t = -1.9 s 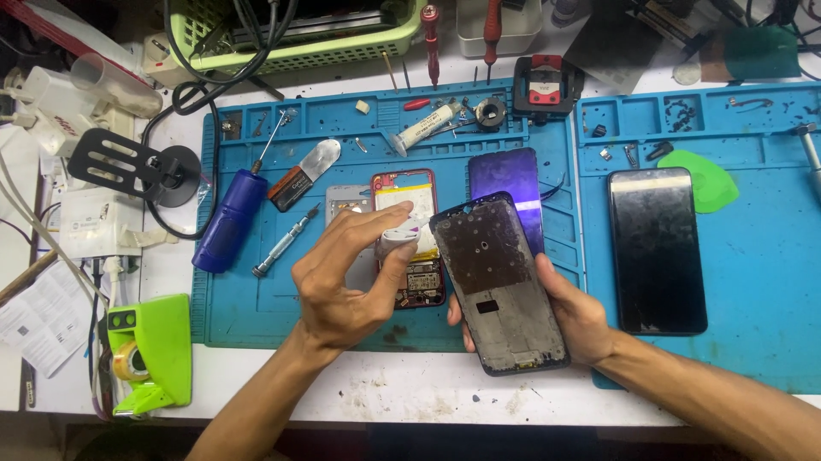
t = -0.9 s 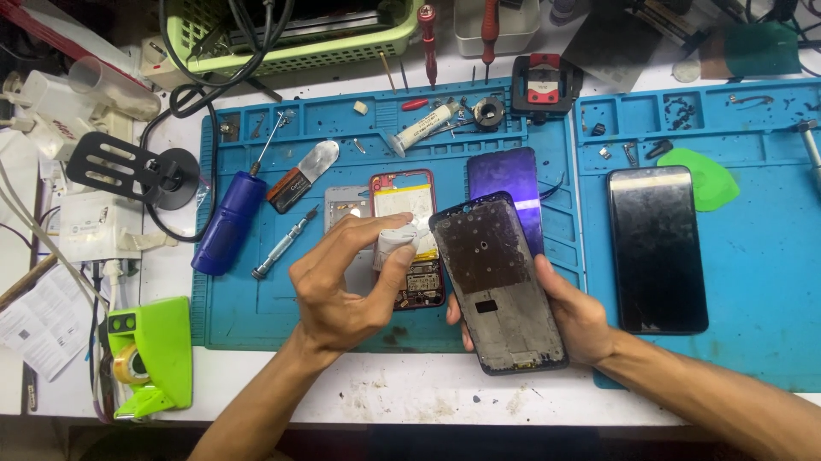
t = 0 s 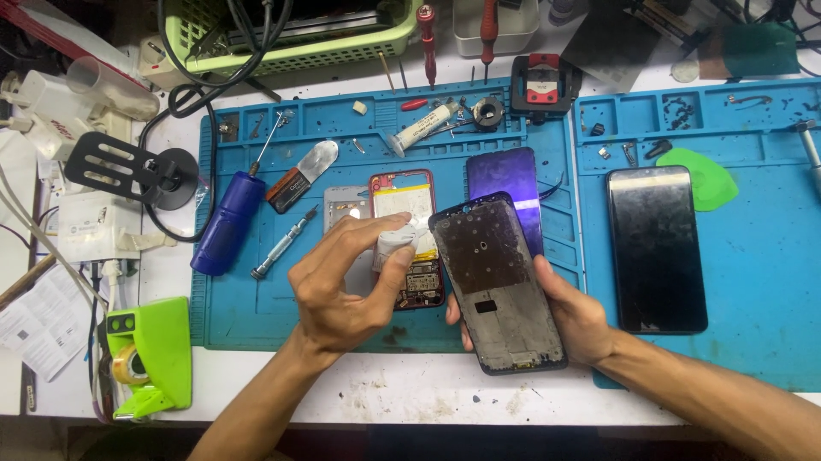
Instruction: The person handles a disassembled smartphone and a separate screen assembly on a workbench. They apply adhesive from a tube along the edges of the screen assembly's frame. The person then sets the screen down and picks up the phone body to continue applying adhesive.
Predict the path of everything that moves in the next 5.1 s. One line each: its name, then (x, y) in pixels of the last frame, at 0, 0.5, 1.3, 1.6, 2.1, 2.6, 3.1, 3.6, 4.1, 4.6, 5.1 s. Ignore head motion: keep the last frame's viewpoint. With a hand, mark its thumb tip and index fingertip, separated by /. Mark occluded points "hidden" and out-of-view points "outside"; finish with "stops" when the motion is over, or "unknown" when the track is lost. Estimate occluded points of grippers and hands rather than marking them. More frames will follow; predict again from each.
small white adhesive tube: (395, 242) (396, 243) (393, 238) (394, 239) (393, 237) (397, 241) (398, 240) (392, 238) (390, 247) (406, 264) (410, 267)
left hand: (404, 244)/(402, 228) (405, 243)/(404, 226) (401, 243)/(399, 223) (403, 243)/(401, 224) (403, 243)/(401, 223) (407, 246)/(403, 223) (407, 245)/(403, 223) (402, 241)/(401, 222) (400, 249)/(400, 230) (418, 265)/(421, 250) (422, 270)/(425, 252)
right hand: (537, 240)/(446, 280) (538, 243)/(449, 283) (541, 247)/(451, 282) (536, 247)/(449, 281) (540, 252)/(449, 282) (529, 257)/(446, 284) (526, 261)/(446, 286) (540, 249)/(451, 281) stops

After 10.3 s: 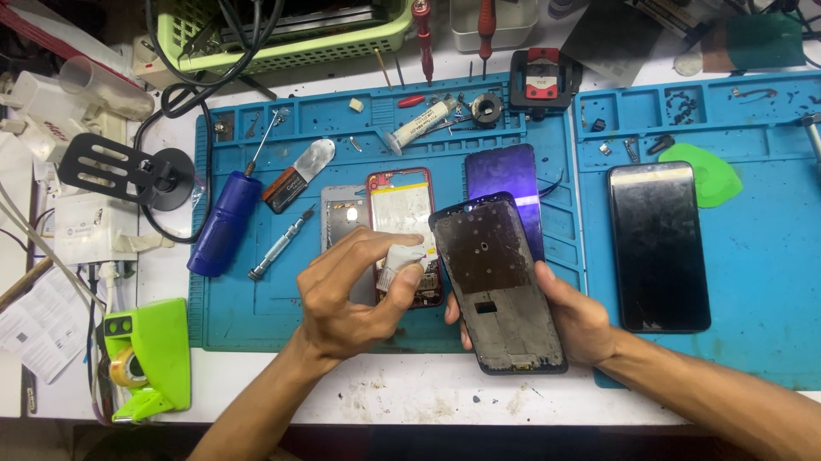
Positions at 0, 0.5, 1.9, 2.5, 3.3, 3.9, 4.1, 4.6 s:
small white adhesive tube: (402, 261) (402, 262) (419, 285) (426, 297) (426, 295) (423, 291) stops
left hand: (413, 261)/(413, 245) (414, 261)/(417, 245) (429, 289)/(437, 272) (441, 301)/(451, 285) (440, 297)/(450, 284) (435, 293)/(445, 279) (440, 294)/(450, 279) (434, 290)/(444, 273)

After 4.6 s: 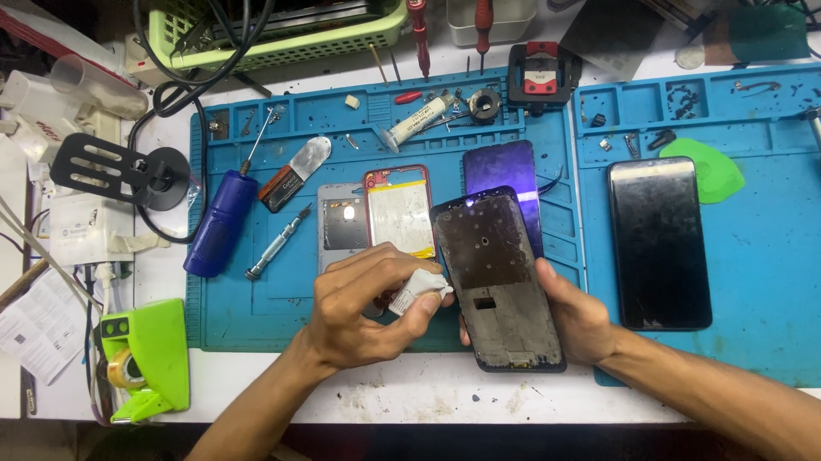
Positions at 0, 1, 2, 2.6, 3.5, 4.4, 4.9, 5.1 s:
black and gray phone frame: (498, 279) (496, 279) (497, 280) (499, 279) (496, 281) (503, 259) stops
small white adhesive tube: (418, 289) (415, 286) (412, 280) (409, 275) (399, 259) (436, 314) (443, 325) (442, 325)
left hand: (430, 291)/(440, 274) (426, 289)/(433, 271) (422, 282)/(430, 267) (419, 277)/(427, 259) (409, 259)/(412, 241) (454, 320)/(464, 306) (462, 336)/(466, 316) (462, 336)/(464, 316)
right hand: (540, 260)/(452, 282) (540, 253)/(451, 276) (545, 249)/(447, 281) (540, 253)/(446, 281) (542, 250)/(448, 276) (553, 231)/(457, 242) (559, 225)/(462, 243) (560, 224)/(464, 242)

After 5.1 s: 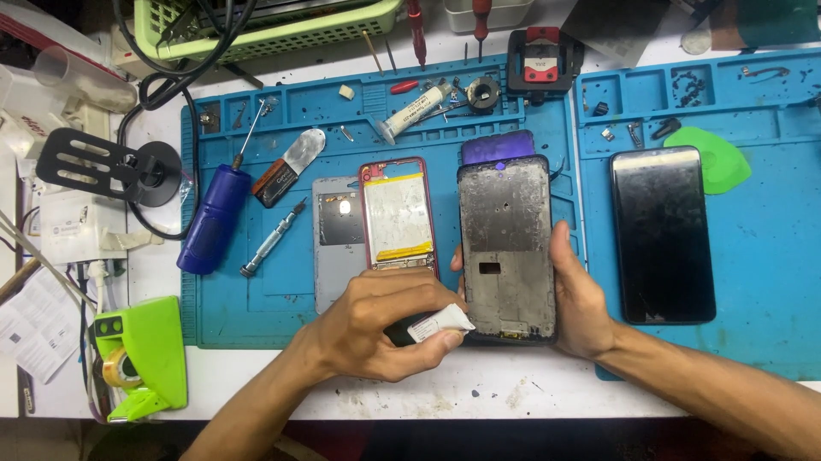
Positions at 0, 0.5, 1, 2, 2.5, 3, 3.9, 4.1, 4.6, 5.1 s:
small white adhesive tube: (440, 323) (437, 317) (437, 318) (437, 318) (437, 316) (438, 313) (435, 308) stops
left hand: (460, 334)/(462, 313) (456, 328)/(459, 304) (456, 327)/(459, 304) (457, 326)/(459, 306) (458, 324)/(460, 303) (457, 322)/(459, 303) (456, 318)/(458, 299) (452, 314)/(457, 295) stops

